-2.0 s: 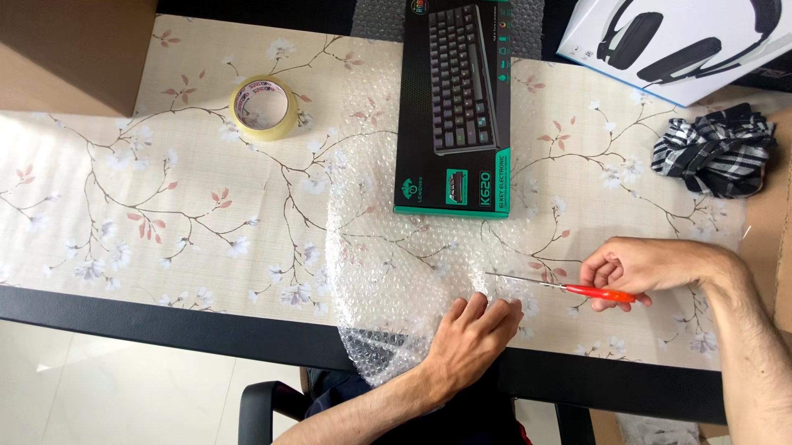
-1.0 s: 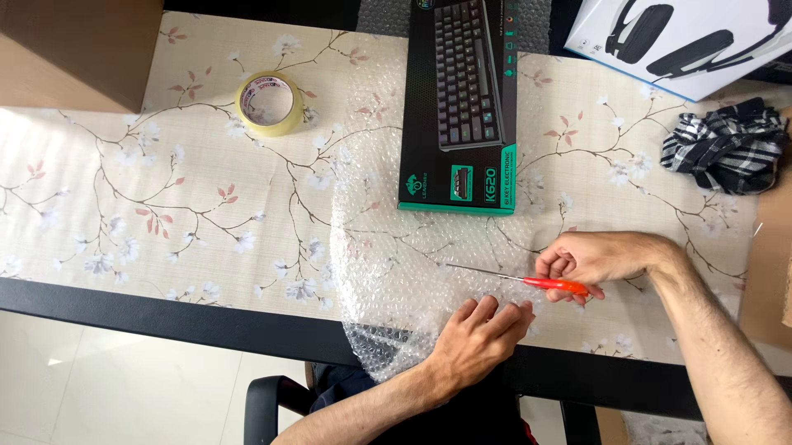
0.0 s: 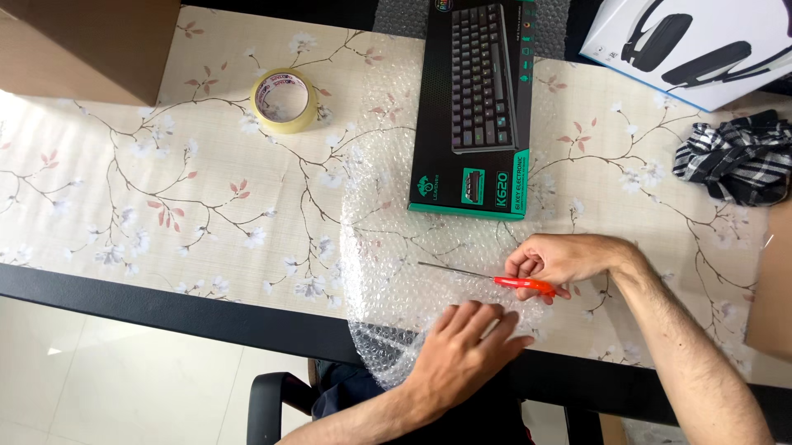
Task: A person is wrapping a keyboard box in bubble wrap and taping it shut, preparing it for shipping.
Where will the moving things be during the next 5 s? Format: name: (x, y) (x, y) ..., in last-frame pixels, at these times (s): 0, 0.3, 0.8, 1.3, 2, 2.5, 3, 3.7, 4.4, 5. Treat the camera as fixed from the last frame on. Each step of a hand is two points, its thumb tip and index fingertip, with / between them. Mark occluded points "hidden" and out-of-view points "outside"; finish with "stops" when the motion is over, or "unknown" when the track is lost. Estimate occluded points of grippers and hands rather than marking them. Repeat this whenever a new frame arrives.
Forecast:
red-handled scissors: (505, 282) (497, 281) (484, 281) (465, 276) (455, 276) (443, 275) (441, 277) (426, 274) (401, 271) (392, 273)
large bubble wrap sheet: (423, 240) (423, 239) (421, 239) (418, 238) (413, 235) (411, 234) (404, 234) (399, 231) (388, 220) (385, 218)
left hand: (528, 336)/(515, 313) (448, 302)/(424, 275) (423, 292)/(408, 283) (400, 286)/(389, 280) (383, 282)/(365, 272) (374, 284)/(357, 274) (351, 280)/(350, 275) (341, 268)/(306, 243) (350, 274)/(306, 263) (351, 273)/(296, 263)
right hand: (514, 301)/(517, 300) (508, 299)/(510, 299) (495, 300)/(498, 298) (474, 295)/(480, 295) (463, 295)/(470, 295) (450, 293)/(457, 294) (450, 296)/(455, 297) (427, 292)/(443, 291) (406, 288)/(421, 283) (398, 291)/(410, 284)

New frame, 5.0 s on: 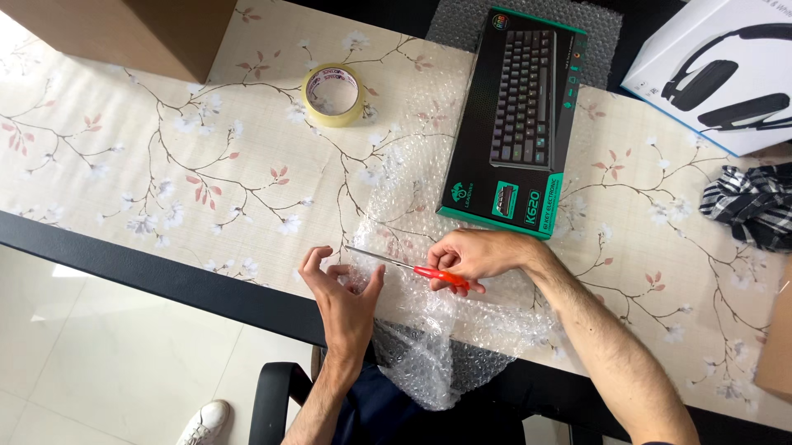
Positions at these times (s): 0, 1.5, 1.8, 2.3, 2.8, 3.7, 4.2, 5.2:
red-handled scissors: (426, 272) outside stops
black and green keyboard box: (514, 120) (519, 125) (517, 122) (508, 124) (493, 135) (541, 160) (545, 156) (530, 154)
large bubble wrap sheet: (421, 218) (434, 141) (427, 143) (413, 140) (417, 243) (513, 233) (514, 227) (497, 226)
small bubble wrap piece: (431, 340) (536, 345) stops
left hand: (381, 268)/(329, 252) (477, 228)/(449, 172) (476, 226)/(446, 170) (451, 221)/(411, 156) (398, 182)/(376, 144) (443, 220)/(424, 125) (424, 118)/(425, 82) (413, 195)/(423, 172)
right hand: (429, 290)/(441, 285) (567, 233)/(586, 188) (563, 202)/(567, 163) (540, 218)/(530, 194) (493, 266)/(481, 231) (546, 258)/(548, 243) (657, 245)/(691, 221) (570, 278)/(601, 243)

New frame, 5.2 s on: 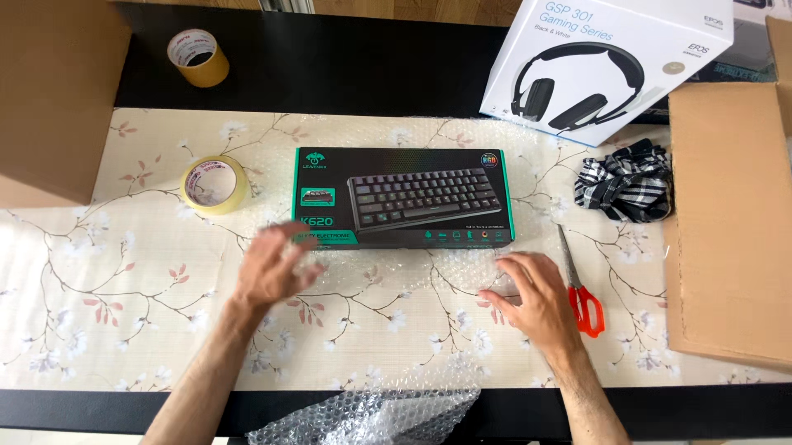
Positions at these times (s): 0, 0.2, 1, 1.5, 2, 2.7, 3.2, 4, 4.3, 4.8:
large bubble wrap sheet: (406, 265) (411, 265) (410, 267) (413, 266) (411, 254) (430, 250) (405, 246) (411, 245) (415, 246) (424, 240)
left hand: (315, 258)/(319, 235) (374, 307)/(370, 276) (372, 288)/(366, 273) (358, 268)/(359, 265) (358, 254)/(347, 254) (400, 261)/(402, 251) (397, 240)/(396, 234) (379, 244)/(358, 245) stops
right hand: (482, 295)/(498, 256) (471, 290)/(468, 268) (474, 278)/(471, 270) (475, 280)/(476, 271) (474, 260)/(478, 256) (483, 239)/(469, 239) (410, 247)/(414, 244) (440, 261)/(455, 240) (489, 261)/(488, 249) (484, 243)/(464, 220)

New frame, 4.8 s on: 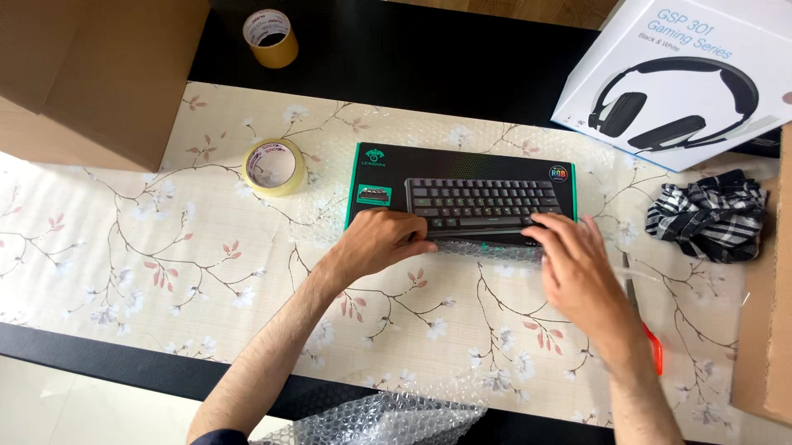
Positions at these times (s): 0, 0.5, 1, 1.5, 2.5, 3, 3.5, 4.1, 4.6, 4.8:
large bubble wrap sheet: (476, 251) (425, 245) (430, 245) (539, 255) (434, 249) (425, 252) stops
clear yellowish tape roll: (273, 167) (273, 167) (274, 153) (413, 205) (455, 287) stops
left hand: (432, 249)/(409, 245) (389, 194)/(389, 181) (306, 164)/(297, 162) (422, 242)/(421, 215) (461, 321)/(457, 296) (469, 322)/(469, 287) stops
right hand: (542, 263)/(522, 236) (448, 253)/(437, 232) (449, 249)/(437, 233) (448, 244)/(441, 233) (463, 238)/(452, 232) (462, 295)/(458, 278) stops

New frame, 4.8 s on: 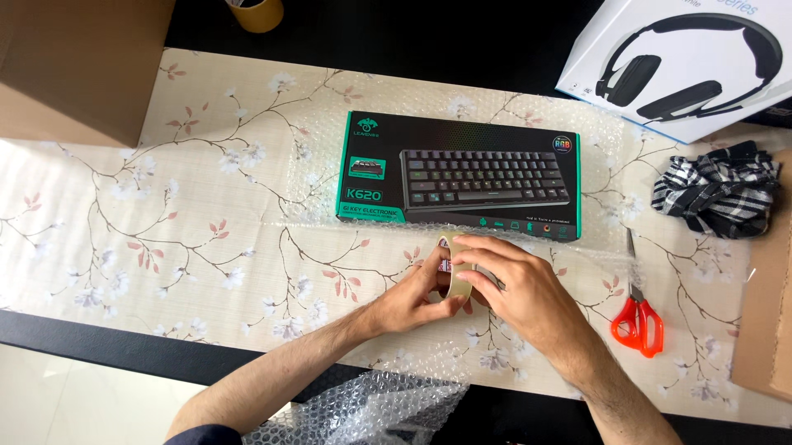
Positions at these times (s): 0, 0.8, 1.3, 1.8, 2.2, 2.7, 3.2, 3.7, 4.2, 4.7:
right hand: (461, 274)/(450, 261) (461, 274)/(470, 256) (463, 274)/(472, 262) (464, 274)/(472, 257) (464, 273)/(471, 262) (469, 273)/(473, 255) (482, 276)/(477, 268) (486, 269)/(489, 269) (482, 271)/(480, 267) (490, 277)/(488, 278)

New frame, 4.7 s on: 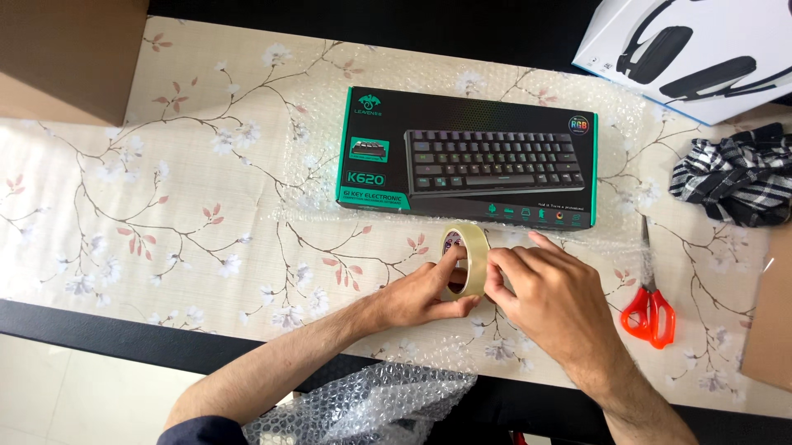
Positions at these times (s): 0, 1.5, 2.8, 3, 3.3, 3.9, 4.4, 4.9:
large bubble wrap sheet: (427, 219) (427, 219) (427, 219) (427, 219) (427, 219) (452, 210) stops
clear yellowish tape roll: (465, 260) (464, 255) (463, 252) (463, 251) (462, 253) (449, 296) (451, 277) (451, 280)
left hand: (474, 303)/(476, 268) (475, 297)/(472, 266) (472, 291)/(473, 259) (471, 287)/(472, 254) (439, 257)/(437, 243) (437, 205)/(435, 196) (432, 224)/(443, 220) (450, 255)/(462, 225)
right hand: (500, 269)/(497, 270) (486, 281)/(496, 273) (481, 294)/(481, 288) (480, 290)/(482, 282) (482, 280)/(487, 275) (467, 258)/(467, 258) (474, 225)/(473, 224) (469, 227)/(467, 225)

